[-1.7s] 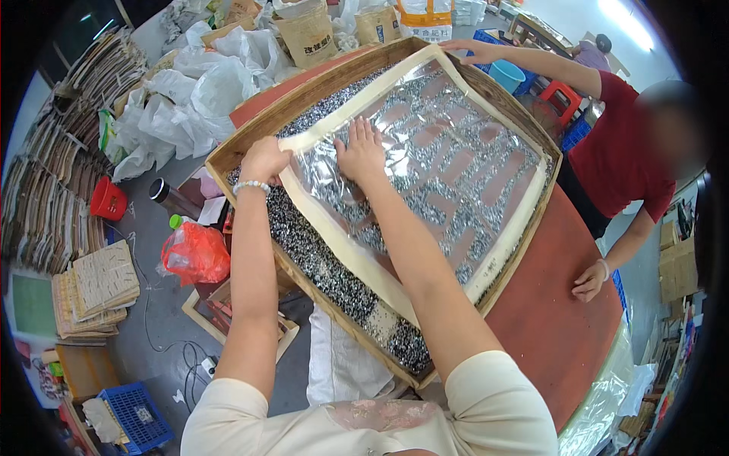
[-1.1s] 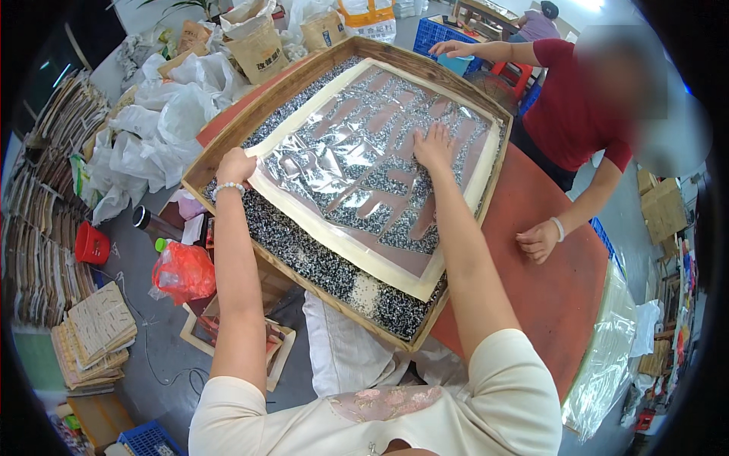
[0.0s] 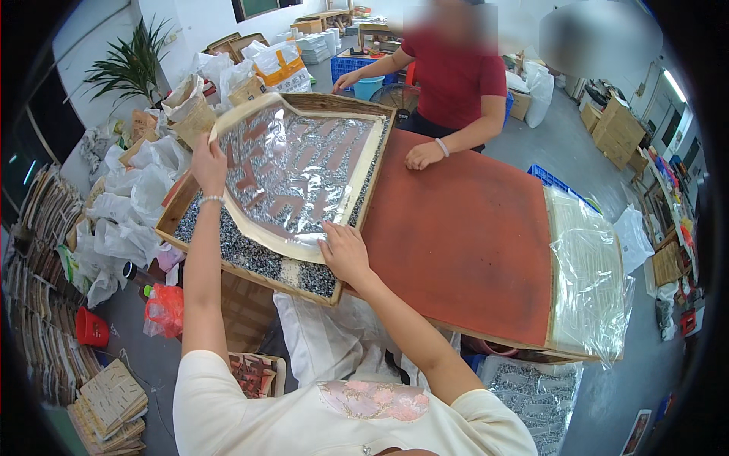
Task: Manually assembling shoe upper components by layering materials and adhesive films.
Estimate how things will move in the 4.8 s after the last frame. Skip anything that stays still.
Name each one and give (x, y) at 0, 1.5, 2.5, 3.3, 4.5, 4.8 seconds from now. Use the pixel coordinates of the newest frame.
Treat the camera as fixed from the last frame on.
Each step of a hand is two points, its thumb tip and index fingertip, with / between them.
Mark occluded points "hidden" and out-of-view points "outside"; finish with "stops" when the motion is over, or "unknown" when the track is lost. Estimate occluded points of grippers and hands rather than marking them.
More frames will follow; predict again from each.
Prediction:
brown cut-out stencil with cream tape border: (296, 173) (290, 137) (350, 187) (533, 196) (528, 258) (520, 258)
clear adhesive film with rhinestone shapes: (296, 173) (285, 127) (329, 170) (517, 185) (525, 257) (518, 257)
left hand: (216, 137)/(211, 137) outside (495, 1)/(484, 8) (600, 257)/(609, 254) (549, 295)/(549, 300) (543, 295)/(543, 300)
right hand: (322, 241)/(325, 223) (297, 144)/(295, 142) (332, 155)/(330, 163) (430, 280)/(432, 254) (545, 307)/(546, 315) (543, 305)/(541, 312)

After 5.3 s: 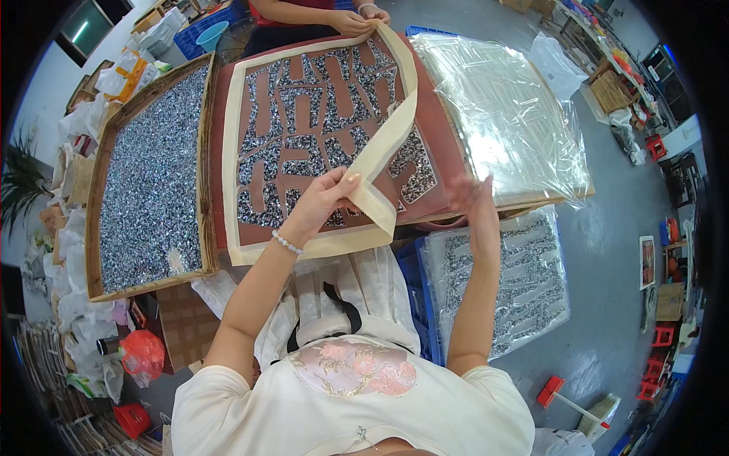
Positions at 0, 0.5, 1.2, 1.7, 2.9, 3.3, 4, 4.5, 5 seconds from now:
brown cut-out stencil with cream tape border: (317, 135) (286, 142) (286, 140) (290, 144) (298, 135) (304, 135) (292, 134) (280, 140) (258, 153)
clear adhesive film with rhinestone shapes: (323, 135) (289, 141) (299, 137) (287, 144) (302, 134) (306, 135) (287, 134) (286, 146) (296, 144)
left hand: (354, 174)/(362, 180) (390, 143)/(385, 133) (354, 125)/(361, 129) (374, 165)/(364, 178) (342, 185)/(336, 198) (319, 150)/(303, 159) (383, 129)/(352, 116) (350, 106)/(341, 124) (288, 99)/(301, 104)
right hand: (471, 174)/(453, 180) (384, 125)/(386, 133) (385, 126)/(387, 132) (387, 153)/(375, 148) (417, 131)/(421, 122) (404, 112)/(400, 114) (376, 116)/(373, 100) (363, 121)/(362, 115) (390, 116)/(382, 111)

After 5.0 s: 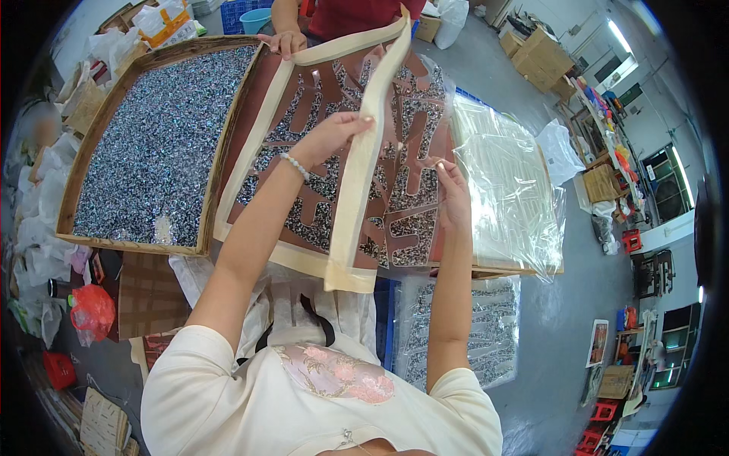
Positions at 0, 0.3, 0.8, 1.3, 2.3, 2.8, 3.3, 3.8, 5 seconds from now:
brown cut-out stencil with cream tape border: (319, 154) (325, 152) (351, 166) (343, 164) (336, 150) (343, 146) (336, 152) (317, 156) (310, 114)
clear adhesive film with rhinestone shapes: (355, 160) (352, 162) (344, 164) (343, 163) (334, 153) (338, 154) (336, 159) (317, 158) (315, 154)
left hand: (368, 118)/(372, 127) (325, 61)/(344, 68) (390, 192)/(389, 188) (381, 260)/(380, 247) (388, 181)/(374, 171) (384, 176)/(374, 168) (314, 119)/(316, 128) (328, 253)/(329, 214) (327, 135)/(325, 120)
right hand: (439, 165)/(433, 158) (444, 180)/(463, 175) (399, 215)/(400, 207) (405, 211)/(402, 203) (390, 159)/(388, 162) (389, 160)/(393, 164) (394, 168)/(391, 167) (356, 181)/(356, 177) (333, 154)/(346, 131)

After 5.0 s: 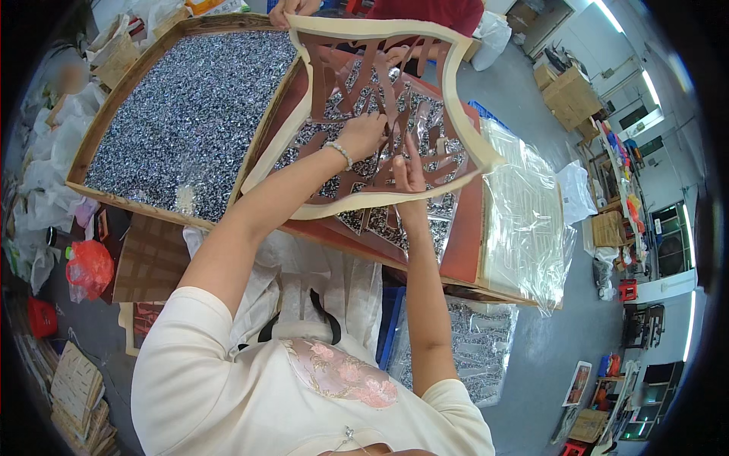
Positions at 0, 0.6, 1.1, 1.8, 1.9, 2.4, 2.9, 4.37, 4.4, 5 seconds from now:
brown cut-out stencil with cream tape border: (370, 114) (373, 120) (375, 129) (348, 128) (351, 135) (346, 135) (340, 76) (297, 79) (293, 85) (312, 95)
clear adhesive film with rhinestone shapes: (376, 154) (390, 148) (385, 146) (382, 147) (385, 148) (382, 147) (388, 156) (381, 139) (379, 139) (387, 155)
left hand: (382, 138)/(384, 124) (384, 78)/(388, 82) (337, 122)/(339, 119) (310, 170)/(297, 129) (327, 206)/(326, 174) (325, 241)/(326, 202) (307, 108)/(315, 96) (259, 159)/(253, 162) (249, 146)/(246, 151) (311, 121)/(304, 100)
right hand: (396, 159)/(409, 140) (405, 163)/(393, 156) (375, 175)/(378, 166) (369, 176)/(374, 165) (370, 175)/(376, 163) (366, 188)/(376, 170) (359, 199)/(366, 181) (316, 110)/(323, 101) (312, 113)/(320, 104) (312, 138)/(320, 130)

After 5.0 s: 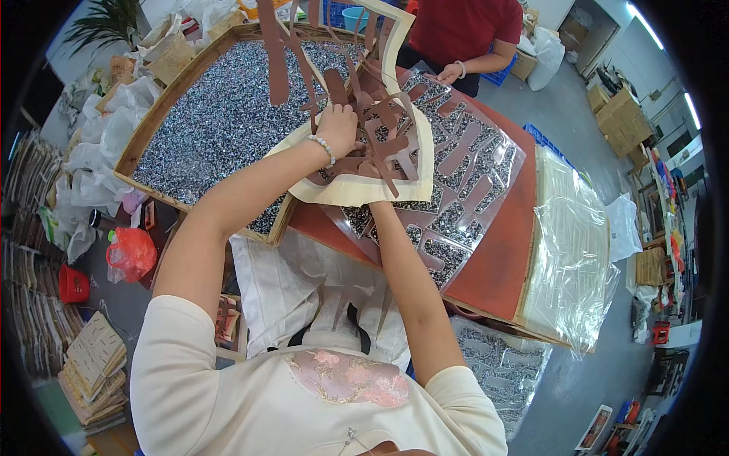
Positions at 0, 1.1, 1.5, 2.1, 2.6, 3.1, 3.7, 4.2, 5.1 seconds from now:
brown cut-out stencil with cream tape border: (359, 114) (355, 119) (290, 99) (211, 121) stops
clear adhesive film with rhinestone shapes: (433, 177) (432, 178) (414, 169) (412, 177) stops
left hand: (356, 144)/(348, 122) (374, 135)/(362, 133) (260, 83)/(248, 80) (177, 101)/(174, 101) (289, 151)/(281, 145) (324, 143)/(319, 140) (481, 252)/(478, 248) (495, 275)/(493, 271) (502, 285)/(502, 282)
right hand: (357, 159)/(365, 151) (366, 169)/(376, 151) (369, 154)/(390, 131) (441, 136)/(435, 125) (462, 274)/(464, 267) (471, 279)/(475, 268) (494, 297)/(502, 287) (528, 319)/(533, 320) (518, 310)/(524, 306)

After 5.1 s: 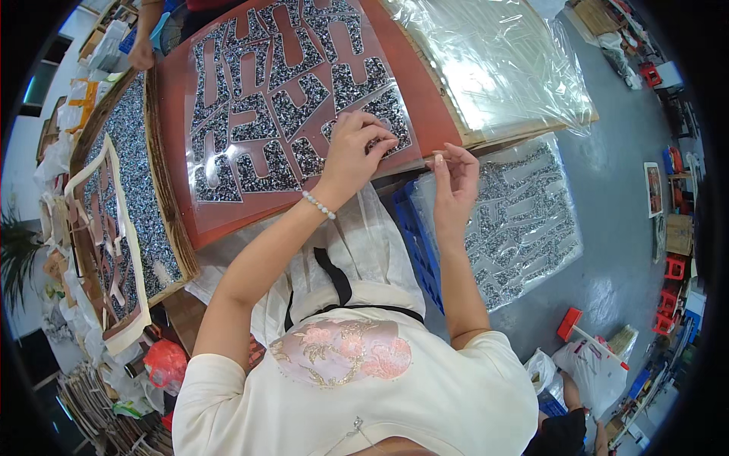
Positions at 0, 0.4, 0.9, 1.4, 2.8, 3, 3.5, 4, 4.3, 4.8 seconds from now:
left hand: (391, 144)/(389, 139) (403, 140)/(404, 133) (399, 141)/(399, 132) (161, 199)/(159, 196) (291, 161)/(290, 158) (380, 146)/(375, 140) (396, 141)/(395, 138) (366, 150)/(363, 144) (275, 180)/(270, 176) (305, 173)/(299, 169)
right hand: (440, 159)/(447, 148) (425, 149)/(425, 140) (418, 156)/(415, 134) (416, 162)/(404, 136) (416, 172)/(415, 149) (410, 169)/(407, 148) (413, 162)/(411, 140) (394, 168)/(391, 147) (398, 168)/(391, 148) (401, 176)/(402, 160)

